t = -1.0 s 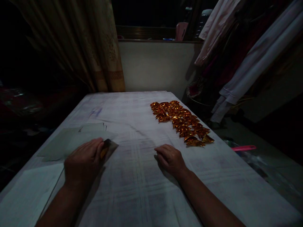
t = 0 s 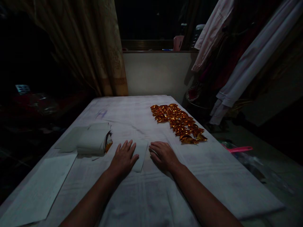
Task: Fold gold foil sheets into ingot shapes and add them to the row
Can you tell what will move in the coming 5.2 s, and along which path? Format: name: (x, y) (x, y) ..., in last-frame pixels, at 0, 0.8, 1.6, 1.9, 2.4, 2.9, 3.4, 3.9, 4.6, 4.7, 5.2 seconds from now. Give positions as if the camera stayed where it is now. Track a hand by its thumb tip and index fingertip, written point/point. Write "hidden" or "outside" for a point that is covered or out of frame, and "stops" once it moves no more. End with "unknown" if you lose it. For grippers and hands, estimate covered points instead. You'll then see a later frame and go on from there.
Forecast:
left hand: (136, 155)/(136, 145) (137, 170)/(138, 153) (131, 157)/(133, 152) (133, 152)/(133, 146) (133, 155)/(133, 153) (134, 152)/(132, 148) (132, 150)/(132, 147) (132, 150)/(132, 147) (132, 150)/(133, 147) (132, 150)/(134, 147) (131, 151)/(139, 147)
right hand: (152, 154)/(148, 149) (146, 163)/(145, 165) (146, 154)/(145, 155) (146, 152)/(144, 148) (146, 152)/(146, 149) (147, 151)/(149, 151) (147, 149)/(148, 151) stops

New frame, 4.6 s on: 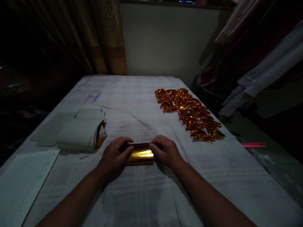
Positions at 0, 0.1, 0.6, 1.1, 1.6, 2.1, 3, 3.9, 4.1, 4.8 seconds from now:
gold foil sheet with pale backing: (141, 154) (141, 154) (142, 152) (142, 153) (145, 152) stops
left hand: (131, 147)/(132, 142) (131, 147)/(134, 142) (130, 148)/(140, 142) (131, 147)/(138, 145) (141, 155)/(145, 151) (143, 159)/(146, 152) (144, 158)/(147, 152) (143, 157)/(147, 152) (143, 157)/(147, 152) (145, 157)/(147, 152)
right hand: (151, 144)/(151, 148) (151, 144)/(150, 148) (151, 142)/(151, 145) (151, 142)/(151, 145) (152, 142)/(151, 145) (152, 142)/(152, 145) (148, 154)/(148, 153) (150, 161)/(152, 154) (156, 160)/(156, 153) (150, 148)/(149, 148)

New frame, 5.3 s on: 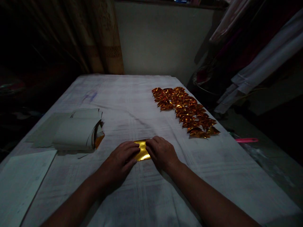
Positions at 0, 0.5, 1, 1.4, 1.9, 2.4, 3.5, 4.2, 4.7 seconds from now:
gold foil sheet with pale backing: (143, 150) (139, 151) (137, 150) (139, 150) (134, 151) (140, 148) (138, 150) (138, 131) (139, 130)
left hand: (134, 158)/(140, 151) (127, 160)/(133, 147) (127, 160)/(133, 144) (127, 160)/(133, 144) (127, 159)/(132, 140) (140, 171)/(147, 154) (133, 163)/(133, 161) (133, 138)/(136, 136) (143, 146)/(146, 138)
right hand: (147, 146)/(146, 146) (147, 146)/(146, 145) (139, 183)/(132, 161) (159, 176)/(150, 157) (138, 158)/(136, 143) (146, 155)/(144, 141) (148, 155)/(145, 141) (139, 145)/(138, 132) (142, 149)/(143, 133)

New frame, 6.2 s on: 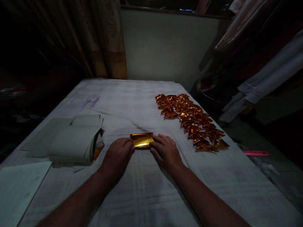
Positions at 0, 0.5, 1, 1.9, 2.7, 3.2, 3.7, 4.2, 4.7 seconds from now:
left hand: (133, 147)/(134, 147) (133, 146)/(131, 151) (133, 145)/(130, 150) (150, 166)/(148, 149) (151, 167)/(148, 148) (150, 168)/(148, 148) (153, 164)/(149, 148) (136, 168)/(135, 151) (135, 165)/(134, 149)
right hand: (152, 148)/(149, 145) (154, 144)/(153, 145) (153, 142)/(154, 146) (154, 143)/(155, 146) (151, 144)/(151, 144) (154, 143)/(152, 143) (154, 143)/(151, 143) (155, 143)/(151, 143) (137, 160)/(134, 146)

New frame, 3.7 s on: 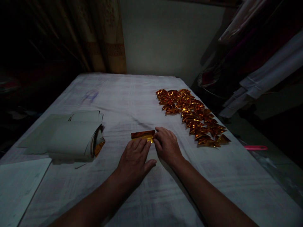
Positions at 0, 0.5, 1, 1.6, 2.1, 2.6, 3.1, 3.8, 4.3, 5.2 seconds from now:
gold foil sheet with pale backing: (143, 136) (143, 138) (139, 138) (144, 138) (144, 138) (144, 138) (144, 139) (144, 146) (144, 153) (150, 140)
left hand: (155, 160)/(150, 143) (138, 164)/(136, 147) (136, 160)/(135, 145) (134, 155)/(136, 146) (150, 162)/(150, 147) (142, 157)/(140, 147) (132, 144)/(132, 136) (130, 144)/(130, 140) (132, 144)/(130, 133) (151, 166)/(157, 152)
right hand: (156, 139)/(152, 139) (156, 139)/(152, 139) (138, 156)/(135, 142) (153, 153)/(152, 140) (151, 153)/(152, 139) (152, 153)/(151, 139) (157, 146)/(155, 137) (159, 147)/(155, 142) (161, 149)/(159, 138) (160, 146)/(160, 133)

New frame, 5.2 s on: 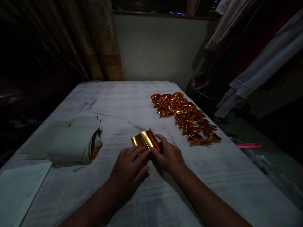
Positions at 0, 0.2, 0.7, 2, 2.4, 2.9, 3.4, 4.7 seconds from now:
gold foil sheet with pale backing: (145, 141) (145, 143) (142, 142) (140, 145) stops
left hand: (146, 165)/(151, 152) (147, 166)/(152, 153) (141, 157)/(145, 150) (134, 157)/(132, 158) (132, 151)/(128, 156) (132, 150)/(128, 156) (137, 154)/(141, 152) (126, 158)/(135, 156)
right hand: (155, 147)/(155, 135) (156, 146)/(152, 135) (158, 158)/(146, 145) (154, 151)/(150, 150) (153, 148)/(153, 151) (153, 146)/(154, 151) (153, 147)/(152, 146) (152, 161)/(149, 149)

